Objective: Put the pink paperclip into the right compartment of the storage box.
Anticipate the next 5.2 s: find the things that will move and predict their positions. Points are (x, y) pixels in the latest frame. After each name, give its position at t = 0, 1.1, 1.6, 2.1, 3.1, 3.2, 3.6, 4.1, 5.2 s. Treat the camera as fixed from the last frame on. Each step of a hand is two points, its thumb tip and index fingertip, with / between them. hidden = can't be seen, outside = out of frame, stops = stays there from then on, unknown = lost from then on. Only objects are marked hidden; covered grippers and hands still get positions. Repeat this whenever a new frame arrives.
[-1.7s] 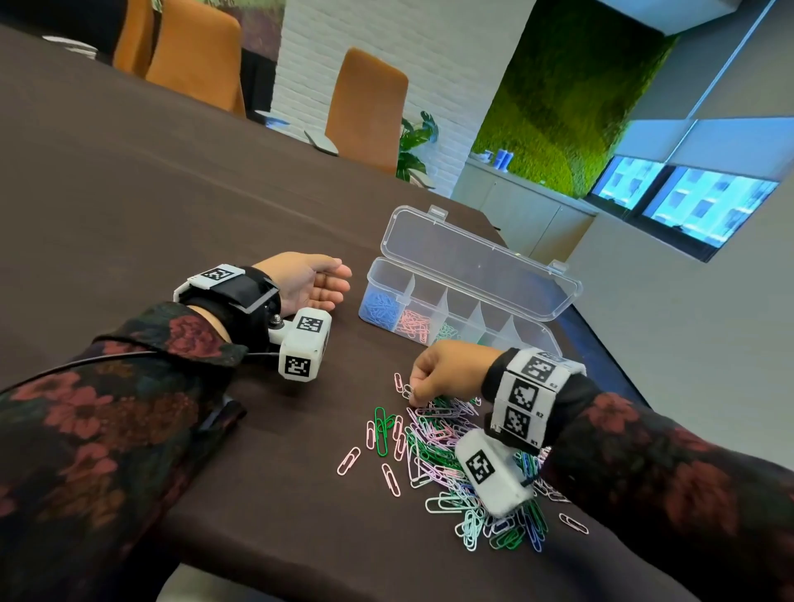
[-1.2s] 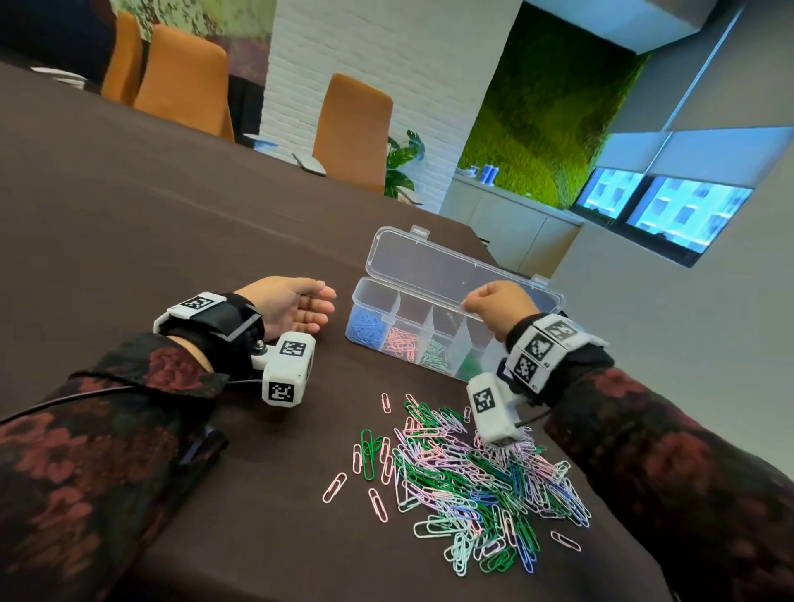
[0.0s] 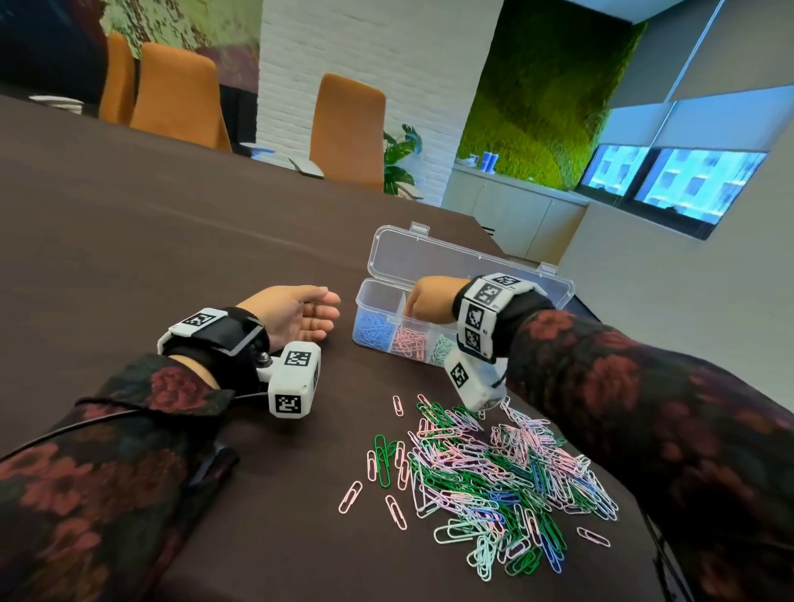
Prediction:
right hand: (413, 308)/(411, 314) (407, 325)/(413, 319) (405, 352)/(421, 336) (408, 348)/(412, 339) (457, 318)/(452, 314) (429, 352)/(428, 349) (393, 399)/(407, 398) (368, 454)/(352, 435) (345, 502)/(338, 485)

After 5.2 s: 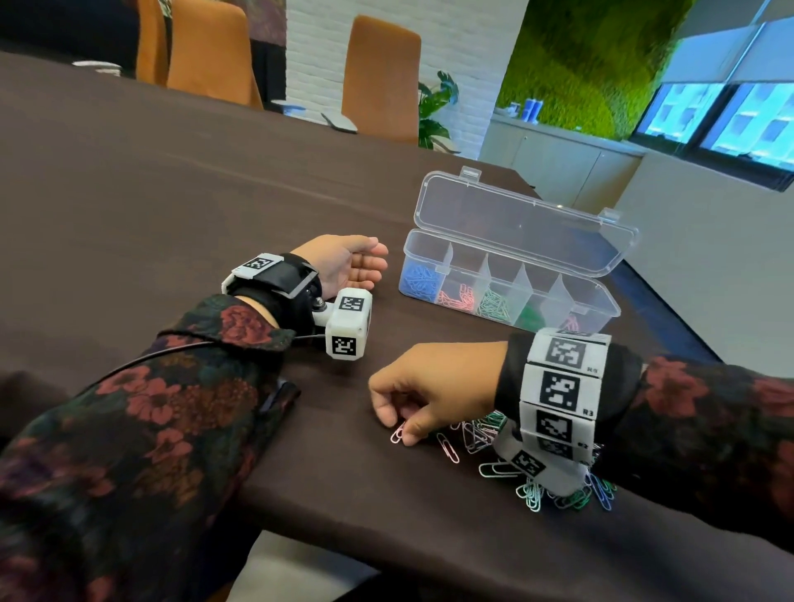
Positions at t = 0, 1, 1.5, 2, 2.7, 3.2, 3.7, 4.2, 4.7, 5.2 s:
right hand: (398, 437)/(391, 422) (434, 444)/(450, 435) (488, 319)/(470, 296) (453, 419)/(451, 411) (454, 398)/(450, 384) (443, 413)/(449, 394) (485, 288)/(483, 273) (532, 192)/(501, 216) (472, 348)/(477, 346) (477, 334)/(479, 334)

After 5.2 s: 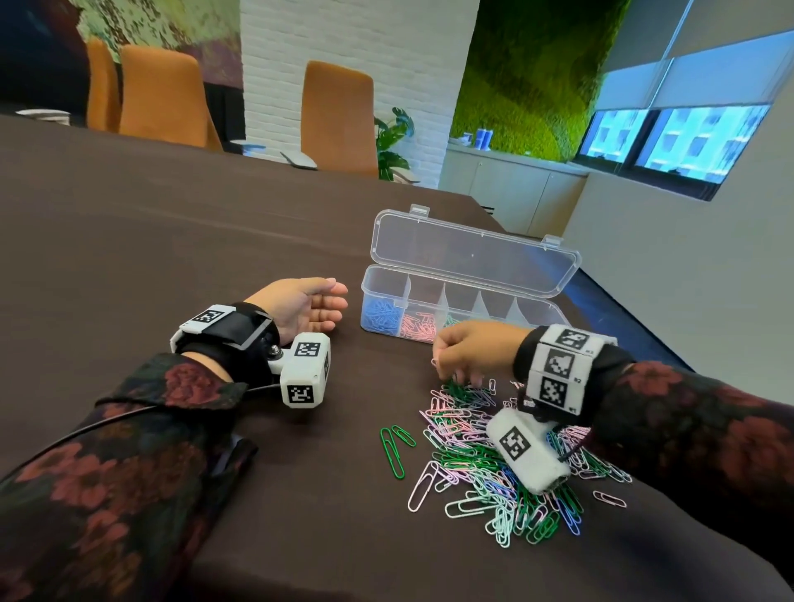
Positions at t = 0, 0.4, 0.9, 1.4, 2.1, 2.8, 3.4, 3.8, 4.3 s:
right hand: (439, 366)/(441, 366) (461, 323)/(457, 304) (429, 384)/(440, 380) (440, 386)/(428, 386) (448, 393)/(454, 390) (431, 370)/(424, 370) (449, 379)/(454, 372) (435, 357)/(431, 359) (440, 346)/(446, 349)

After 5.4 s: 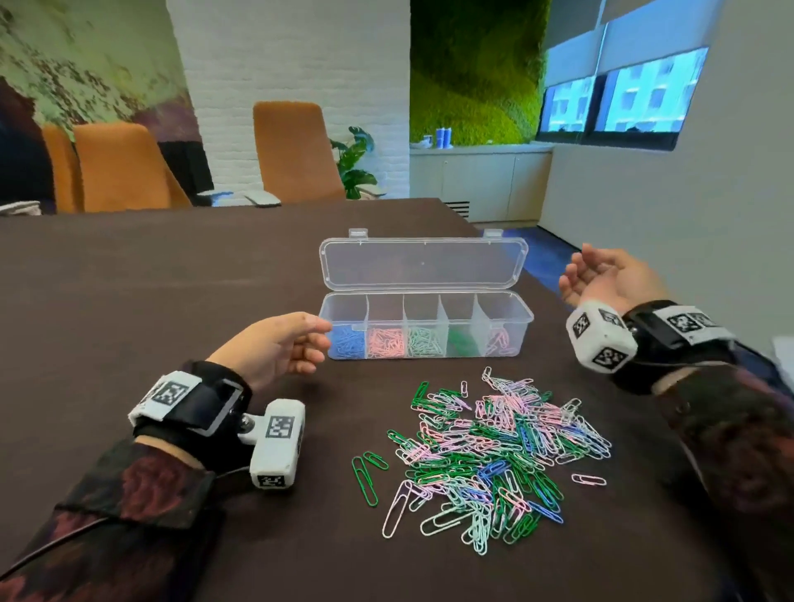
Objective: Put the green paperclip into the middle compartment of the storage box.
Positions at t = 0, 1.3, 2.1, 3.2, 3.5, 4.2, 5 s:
large green paperclip: (365, 480) (365, 480) (342, 479) hidden hidden hidden hidden
small green paperclip: (376, 460) (362, 471) (351, 448) hidden hidden hidden hidden
left hand: (326, 322)/(334, 327) (350, 481)/(374, 462) (349, 466)/(348, 447) (468, 294)/(460, 287) (420, 397)/(424, 381) (426, 386)/(433, 386) (438, 393)/(445, 382)
right hand: (582, 247)/(583, 249) (577, 302)/(573, 301) (574, 301)/(564, 299) (577, 302)/(569, 297) stops

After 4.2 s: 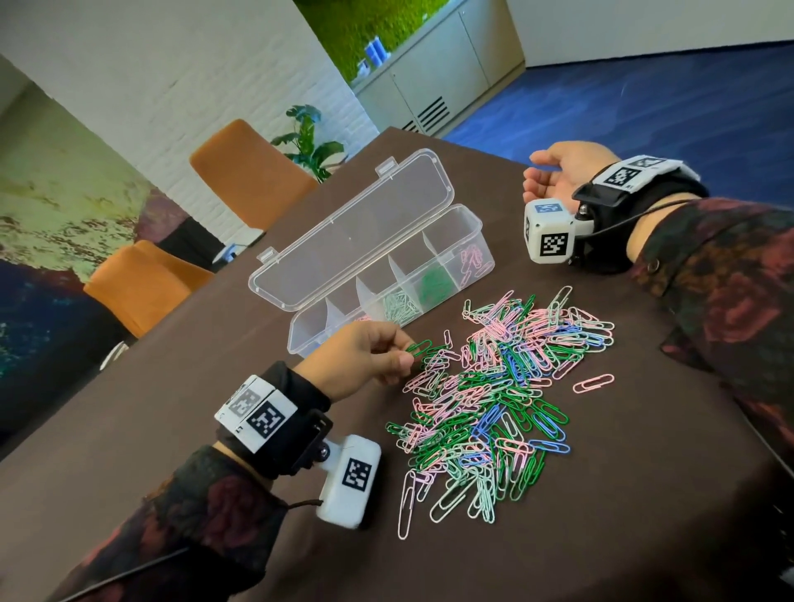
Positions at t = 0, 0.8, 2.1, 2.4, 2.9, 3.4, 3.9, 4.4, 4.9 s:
bunch of green paperclips: (419, 349) hidden (426, 364) (408, 328) (376, 341) hidden hidden hidden hidden
left hand: (409, 359)/(412, 357) (430, 355)/(430, 341) (429, 376)/(413, 369) (421, 354)/(397, 339) (393, 316)/(382, 318) (434, 369)/(428, 362) (448, 375)/(434, 374) (428, 324)/(416, 332) (396, 248)/(387, 252)

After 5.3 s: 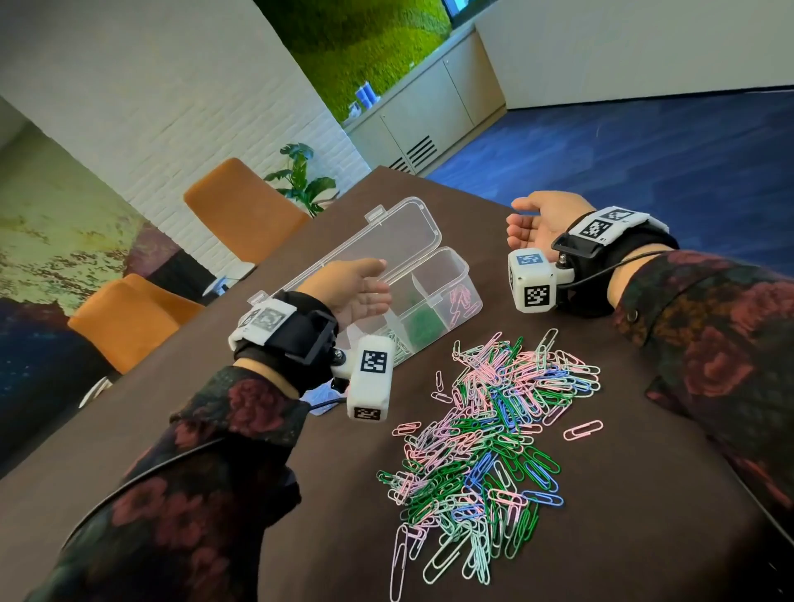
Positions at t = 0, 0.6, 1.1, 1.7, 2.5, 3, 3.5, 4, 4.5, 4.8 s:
green paperclip: hidden hidden hidden hidden (405, 470) (383, 429) (378, 496) (371, 580) (371, 580) (361, 590)
left hand: (386, 268)/(388, 274) (391, 483)/(391, 461) (377, 432)/(380, 421) (425, 469)/(409, 466) (410, 468)/(407, 459) (384, 435)/(392, 412) (435, 432)/(404, 437) (436, 458)/(427, 460) (400, 538)/(390, 540) (381, 543)/(370, 531)

